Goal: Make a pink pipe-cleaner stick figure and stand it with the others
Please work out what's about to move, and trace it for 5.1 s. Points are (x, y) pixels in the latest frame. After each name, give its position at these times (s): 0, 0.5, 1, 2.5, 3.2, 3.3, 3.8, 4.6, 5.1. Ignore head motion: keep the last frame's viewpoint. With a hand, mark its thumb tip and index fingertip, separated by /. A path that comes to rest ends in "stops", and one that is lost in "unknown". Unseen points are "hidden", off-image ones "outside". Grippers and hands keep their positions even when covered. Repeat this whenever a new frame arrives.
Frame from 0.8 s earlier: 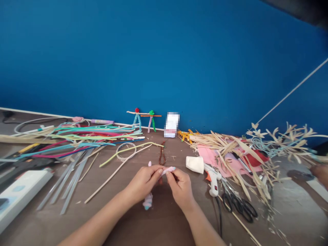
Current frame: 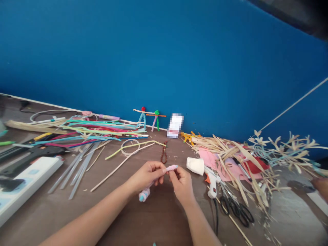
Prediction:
pink pipe-cleaner figure: (156, 179) (157, 169) (159, 173) (157, 168) (159, 170) (158, 170) (159, 172) (157, 169) (160, 171)
left hand: (168, 170)/(168, 176) (162, 168)/(164, 169) (163, 177)/(167, 181) (161, 167)/(163, 169) (163, 168)/(165, 172) (162, 168)/(164, 170) (164, 176)/(166, 181) (158, 169)/(163, 173) (164, 179)/(165, 184)
right hand: (170, 170)/(167, 175) (165, 176)/(163, 180) (170, 171)/(169, 172) (163, 179)/(163, 185) (167, 173)/(166, 180) (165, 176)/(163, 185) (172, 170)/(170, 173) (165, 177)/(162, 183) (169, 172)/(170, 175)

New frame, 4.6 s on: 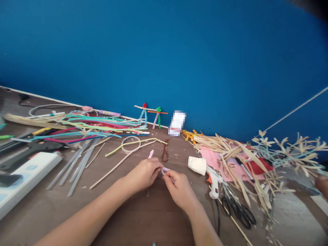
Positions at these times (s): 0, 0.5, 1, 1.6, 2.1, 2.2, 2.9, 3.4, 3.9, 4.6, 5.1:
pink pipe-cleaner figure: (158, 167) (161, 170) (160, 169) (164, 167) (169, 178) (169, 172) (158, 165) (159, 162) (161, 165) (159, 166) (159, 162)
left hand: (159, 168)/(164, 172) (165, 178)/(166, 183) (164, 169)/(168, 167) (166, 170)/(167, 156) (167, 163)/(174, 190) (167, 166)/(172, 178) (168, 168)/(169, 166) (166, 166)/(167, 165) (165, 171)/(165, 172) (168, 171)/(170, 172) (164, 166)/(165, 165)
right hand: (166, 176)/(163, 182) (170, 171)/(171, 174) (169, 171)/(165, 168) (173, 166)/(170, 170) (182, 166)/(178, 164) (179, 167)/(175, 165) (173, 167)/(168, 169) (167, 175)/(164, 176) (173, 171)/(171, 174) (172, 167)/(170, 175) (170, 173)/(167, 178)

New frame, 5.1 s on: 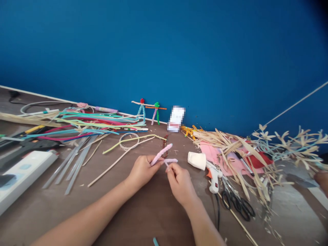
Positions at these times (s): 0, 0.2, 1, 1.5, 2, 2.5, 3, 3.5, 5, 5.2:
pink pipe-cleaner figure: (158, 159) (159, 161) (156, 157) (159, 162) (161, 165) (158, 160) stops
left hand: (163, 162)/(165, 162) (163, 166)/(165, 168) (164, 160)/(164, 157) (165, 167)/(165, 168) (167, 176)/(166, 177) (166, 163)/(167, 162) (164, 161)/(165, 161) (163, 163)/(165, 162) (167, 167)/(166, 170) (166, 166)/(164, 168)
right hand: (169, 169)/(166, 174) (173, 167)/(170, 172) (164, 167)/(163, 174) (172, 166)/(170, 169) (168, 168)/(168, 169) (166, 167)/(165, 165) (165, 166)/(164, 165) (165, 165)/(163, 167) (167, 167)/(168, 165) (167, 167)/(168, 164)

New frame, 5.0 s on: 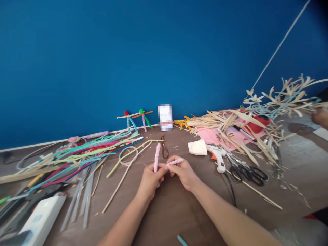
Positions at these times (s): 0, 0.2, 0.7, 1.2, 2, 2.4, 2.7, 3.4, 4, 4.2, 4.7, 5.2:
pink pipe-cleaner figure: (158, 166) (158, 165) (158, 166) (164, 166) (163, 164) (163, 163) (162, 164) (161, 164) (159, 168) (157, 168) (152, 176) (153, 179)
left hand: (168, 167)/(169, 170) (167, 166)/(167, 169) (167, 167)/(167, 166) (167, 170)/(168, 171) (167, 169)/(168, 169) (169, 168)/(169, 168) (169, 166)/(169, 169) (168, 167)/(168, 171) (167, 170)/(165, 172) (165, 170)/(164, 172) (159, 176)/(160, 178) (161, 180)/(159, 182)
right hand: (168, 167)/(169, 164) (168, 167)/(168, 164) (168, 167)/(170, 164) (168, 167)/(169, 167) (169, 167)/(170, 167) (169, 167)/(170, 167) (169, 168)/(170, 167) (169, 168)/(169, 169) (168, 170)/(168, 173) (167, 170)/(167, 171) (164, 175)/(162, 176) (162, 180)/(163, 180)

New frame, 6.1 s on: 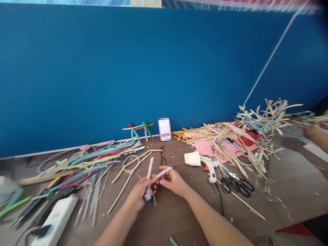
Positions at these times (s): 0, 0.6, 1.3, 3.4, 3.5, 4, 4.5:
pink pipe-cleaner figure: (152, 177) (156, 183) (152, 179) (146, 178) (145, 177) (150, 173) (150, 173)
left hand: (157, 180)/(157, 178) (160, 187)/(159, 183) (152, 184)/(153, 181) (147, 181)/(150, 174) (146, 179)/(149, 173) (138, 173)/(137, 162) (120, 156)/(120, 154)
right hand: (160, 182)/(160, 169) (162, 176)/(161, 176) (165, 172)/(163, 174) outside (141, 216)/(129, 219) (167, 226)/(161, 229) (165, 224)/(159, 227)

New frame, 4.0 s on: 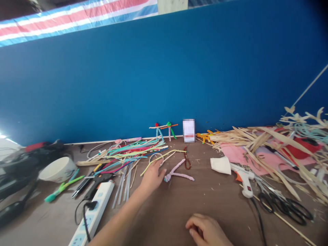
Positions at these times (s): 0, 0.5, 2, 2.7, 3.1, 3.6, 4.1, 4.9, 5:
pink pipe-cleaner figure: (174, 173) (174, 173) (174, 173) (176, 172) (181, 174) (185, 177) (183, 173) (180, 169) (181, 170)
mint green pipe cleaner: hidden hidden (226, 222) (217, 231) (214, 227) (209, 224) (208, 213) (206, 208) (206, 208)
left hand: (166, 171)/(165, 160) (148, 152)/(147, 150) (171, 175)/(170, 176) (174, 173)/(168, 175) (179, 175)/(177, 174) (189, 181)/(188, 172) (188, 175)/(186, 174) (185, 171)/(186, 169) (186, 172)/(186, 170)
right hand: (196, 231)/(188, 232) (193, 227)/(186, 228) (215, 186)/(208, 177) (204, 194)/(198, 194) (198, 195)/(194, 190) (193, 176)/(191, 179) (192, 175)/(191, 176) (188, 171)/(188, 174) (188, 171)/(188, 174)

